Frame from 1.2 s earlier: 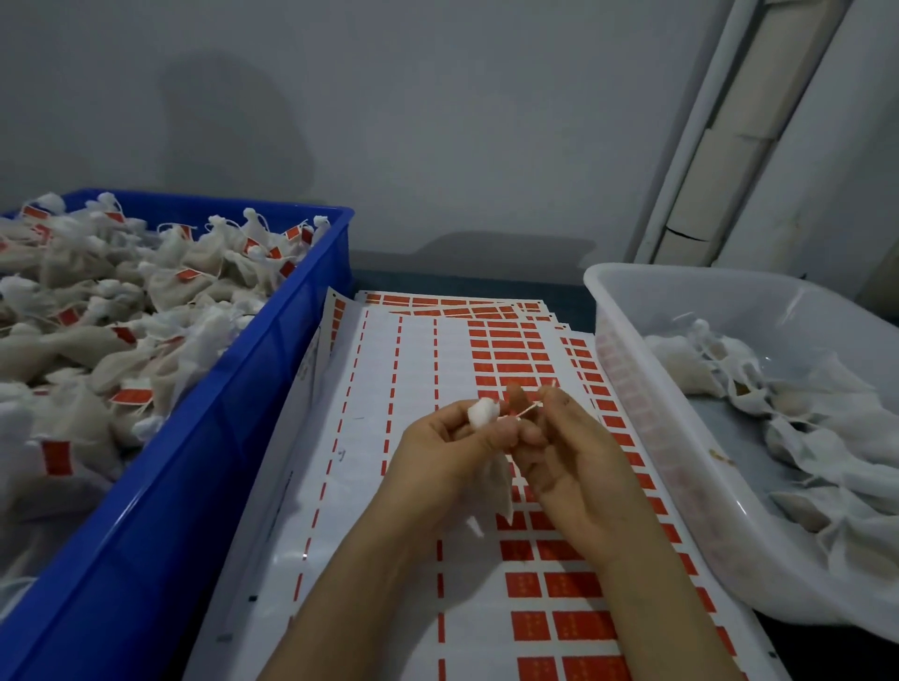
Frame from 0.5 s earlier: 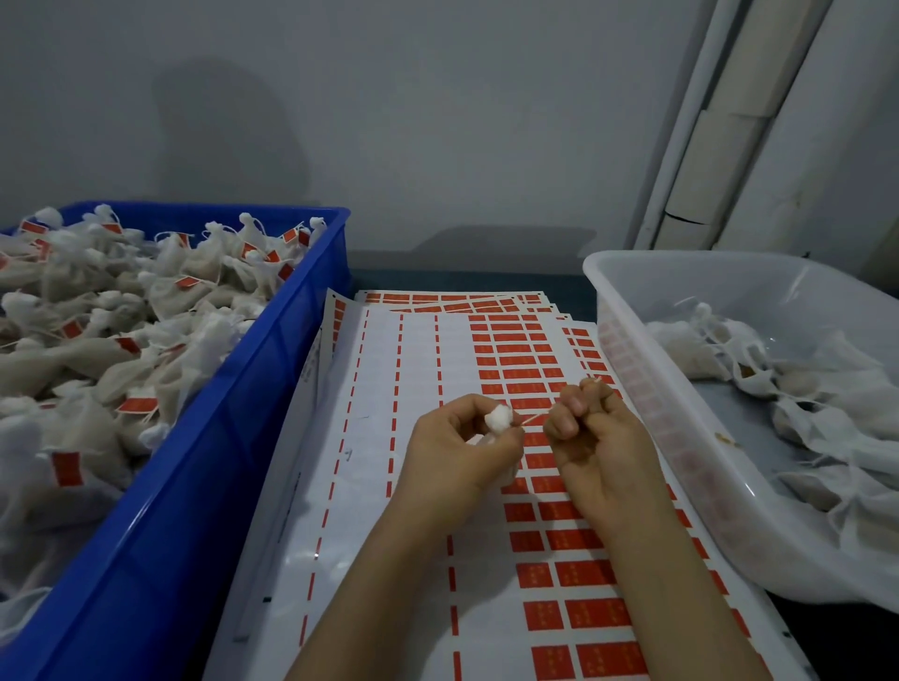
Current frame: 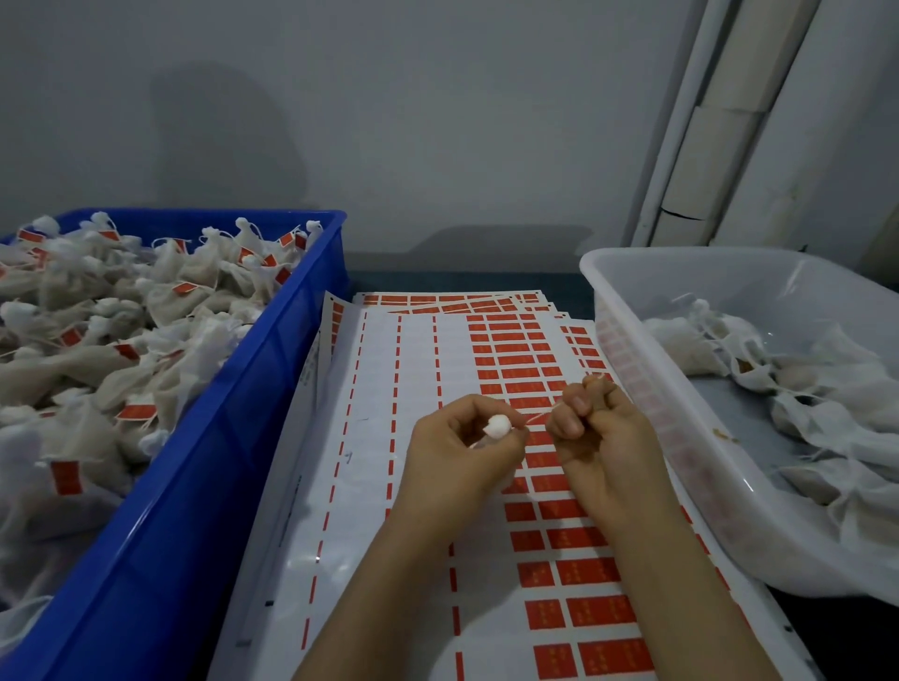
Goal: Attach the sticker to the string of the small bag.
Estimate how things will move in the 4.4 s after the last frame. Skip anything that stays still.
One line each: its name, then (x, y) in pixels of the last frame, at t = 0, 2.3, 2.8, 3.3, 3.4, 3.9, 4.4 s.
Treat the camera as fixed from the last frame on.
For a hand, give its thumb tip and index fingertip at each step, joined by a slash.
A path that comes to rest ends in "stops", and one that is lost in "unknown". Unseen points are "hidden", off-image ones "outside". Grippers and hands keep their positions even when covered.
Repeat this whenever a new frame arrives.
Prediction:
small white drawstring bag: (497, 438) (490, 517) stops
left hand: (525, 423)/(527, 422) (502, 393)/(506, 398) stops

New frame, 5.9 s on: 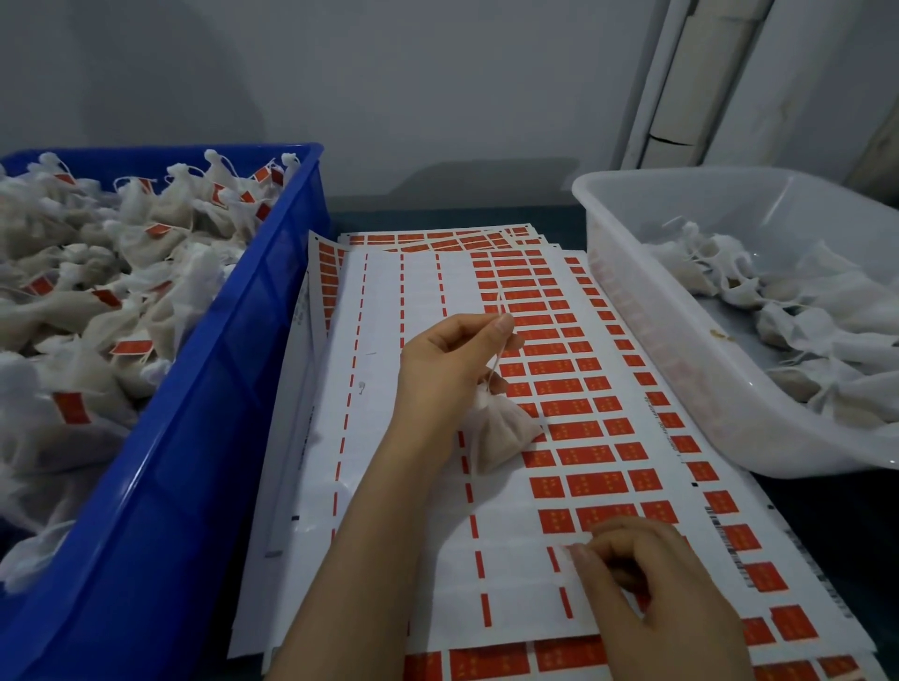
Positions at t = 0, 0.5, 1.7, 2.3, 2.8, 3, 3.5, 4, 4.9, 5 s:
small white drawstring bag: (500, 431) (498, 427) (501, 424) (504, 417) (502, 411) (505, 411) (507, 403) (494, 405) stops
red sticker label: (590, 550) (730, 450) (497, 315) (516, 309) (512, 305) (505, 307) (517, 303) stops
left hand: (507, 312)/(511, 317) (510, 306)/(516, 303) (488, 308)/(500, 299) (487, 291)/(511, 292) (489, 305)/(484, 283) (492, 308)/(490, 284) (521, 324)/(514, 306) (490, 316)/(495, 300) (495, 307)/(507, 304) (495, 306)/(508, 305)
right hand: (552, 537)/(577, 547) (735, 444)/(717, 466) (494, 313)/(518, 253) (505, 303)/(529, 261) (517, 300)/(522, 285) (509, 306)/(511, 292) (518, 300)/(523, 307) (500, 308)/(528, 263) (521, 302)/(557, 255) (521, 301)/(556, 257)

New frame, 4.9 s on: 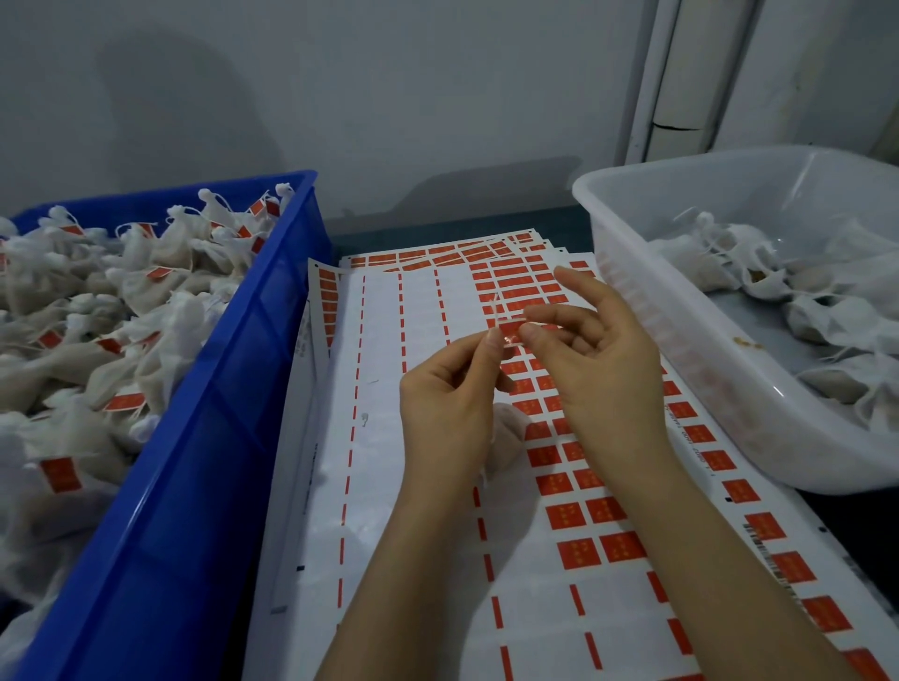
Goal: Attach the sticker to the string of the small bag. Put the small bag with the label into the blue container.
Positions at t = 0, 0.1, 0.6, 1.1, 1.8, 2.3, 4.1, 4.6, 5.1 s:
small white drawstring bag: (506, 437) (506, 437) (506, 438) (504, 438) (507, 441) (500, 438) (381, 349) (55, 655) (55, 655)
right hand: (521, 321)/(557, 268) (522, 320)/(555, 270) (516, 317)/(550, 283) (514, 323)/(520, 329) (512, 329)/(516, 338) (504, 323)/(498, 332) (354, 320)/(363, 291) unknown

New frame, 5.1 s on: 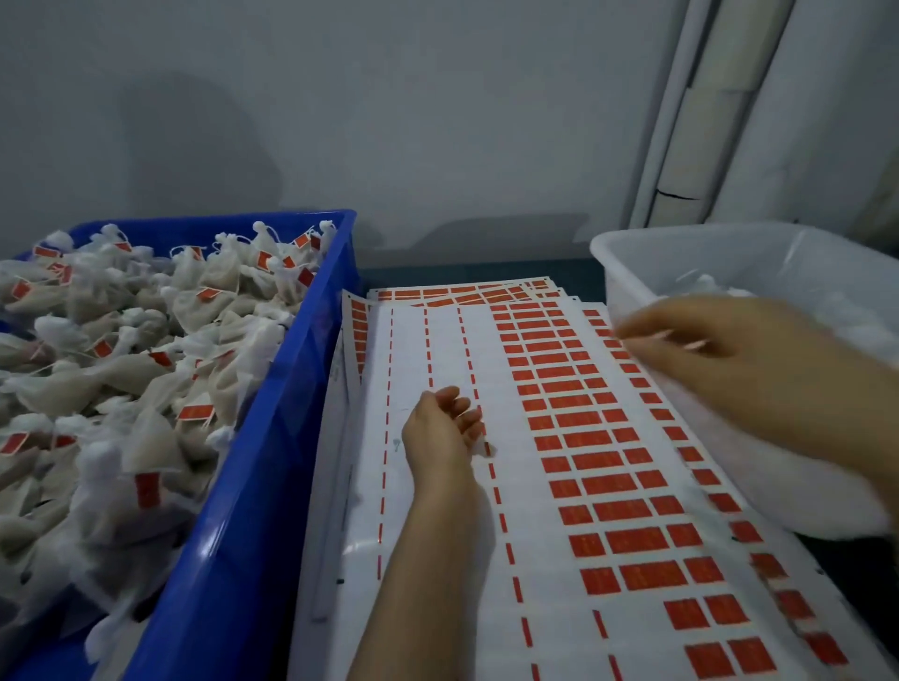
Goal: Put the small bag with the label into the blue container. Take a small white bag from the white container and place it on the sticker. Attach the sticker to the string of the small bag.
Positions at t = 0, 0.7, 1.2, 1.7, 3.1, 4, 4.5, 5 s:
small white drawstring bag: hidden (842, 441) (803, 405) (734, 314) (524, 366) (526, 395) stops
left hand: (432, 386)/(458, 381) (438, 388)/(463, 389) (437, 388)/(462, 389) (459, 386)/(478, 392) (557, 377)/(555, 353) (536, 361)/(540, 362) (530, 356)/(535, 353) (535, 362)/(534, 360)
right hand: (606, 340)/(598, 336) (831, 432)/(834, 426) (789, 356)/(791, 364) (733, 256)/(741, 248) (570, 333)/(547, 328) (540, 352)/(547, 351) (545, 346)/(547, 351) (580, 330)/(577, 342)

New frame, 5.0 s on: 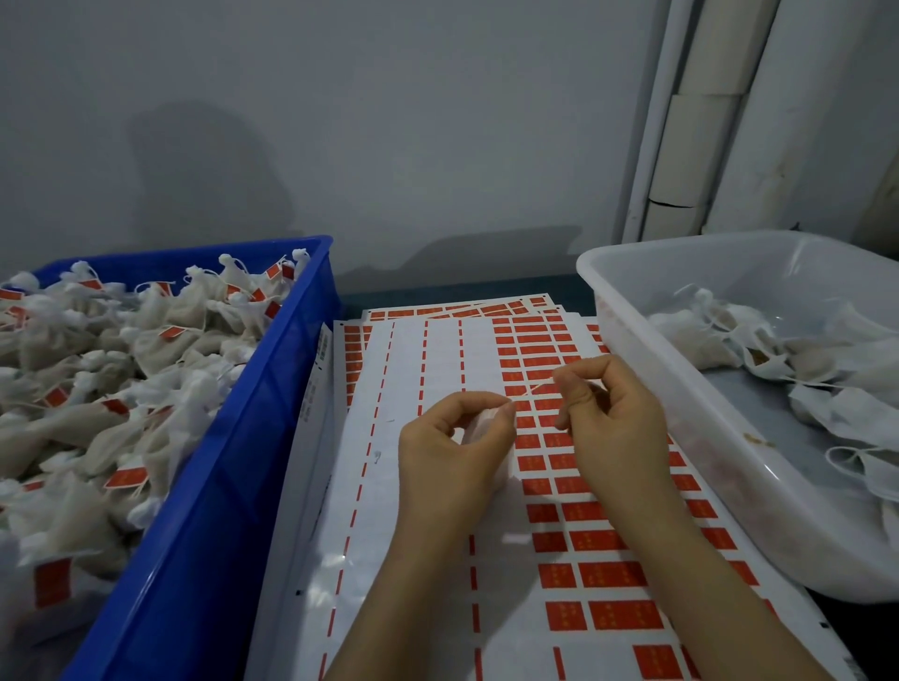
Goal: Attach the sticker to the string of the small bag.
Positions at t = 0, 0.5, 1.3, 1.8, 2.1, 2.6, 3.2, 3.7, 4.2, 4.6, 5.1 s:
small white drawstring bag: (492, 442) (498, 436) (499, 437) (466, 422) (479, 430) (475, 418) (473, 452) (481, 432) (477, 432) (475, 433) (470, 428)
left hand: (512, 401)/(510, 399) (537, 412)/(536, 409) (535, 420)/(537, 412) (494, 393)/(472, 376) (513, 404)/(469, 367) (489, 418)/(494, 408) (483, 412)/(487, 419) (484, 417)/(487, 410) (467, 420)/(473, 439) (471, 406)/(479, 428) (473, 394)/(474, 408)
right hand: (560, 365)/(557, 377) (570, 362)/(570, 373) (521, 387)/(518, 350) (502, 411)/(497, 401) (523, 390)/(527, 385) (520, 394)/(525, 402) (479, 455)/(481, 464) (484, 444)/(482, 450) (493, 437)/(495, 441) (489, 445)/(489, 445) (481, 449)/(480, 442)

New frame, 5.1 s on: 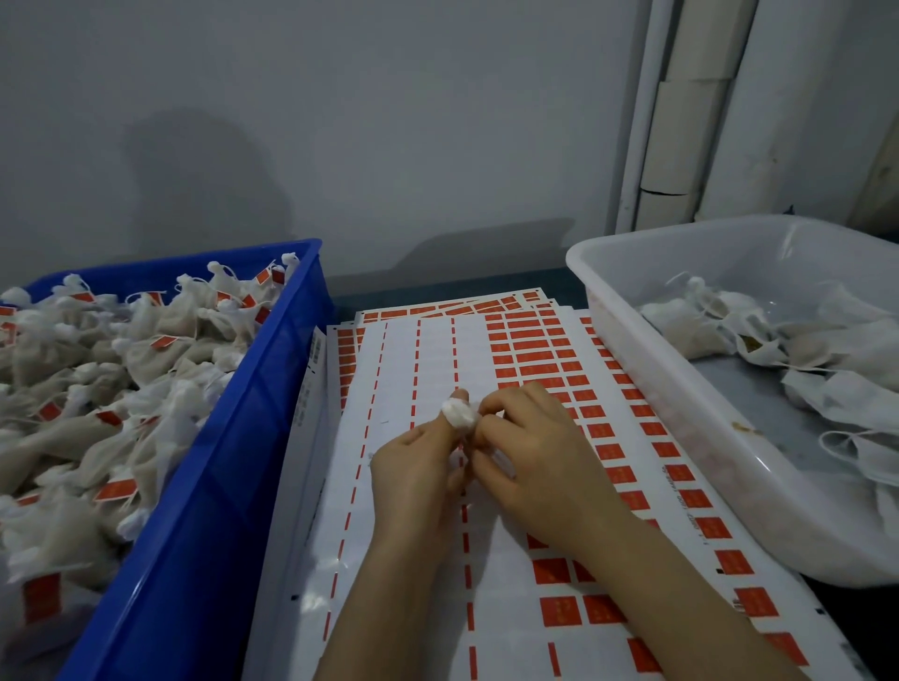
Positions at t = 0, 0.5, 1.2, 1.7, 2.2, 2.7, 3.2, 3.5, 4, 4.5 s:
small white drawstring bag: (461, 427) (456, 420) (509, 445) (507, 454) (470, 447) (495, 462) (500, 469) (505, 479) stops
left hand: (461, 392)/(463, 406) (452, 390)/(463, 382) (478, 398)/(510, 417) (496, 409)/(514, 416) (474, 398)/(476, 398) (486, 393)/(496, 394) (482, 399)/(489, 403) (500, 408)/(511, 408) (501, 408)/(505, 416) (485, 399)/(498, 409)
right hand: (471, 447)/(471, 440) (470, 437)/(467, 429) (501, 391)/(494, 383) (500, 392)/(498, 383) (501, 387)/(486, 384) (506, 395)/(488, 424) (500, 414)/(496, 435) (512, 411)/(494, 428) (510, 411)/(510, 433) (506, 400)/(505, 426)

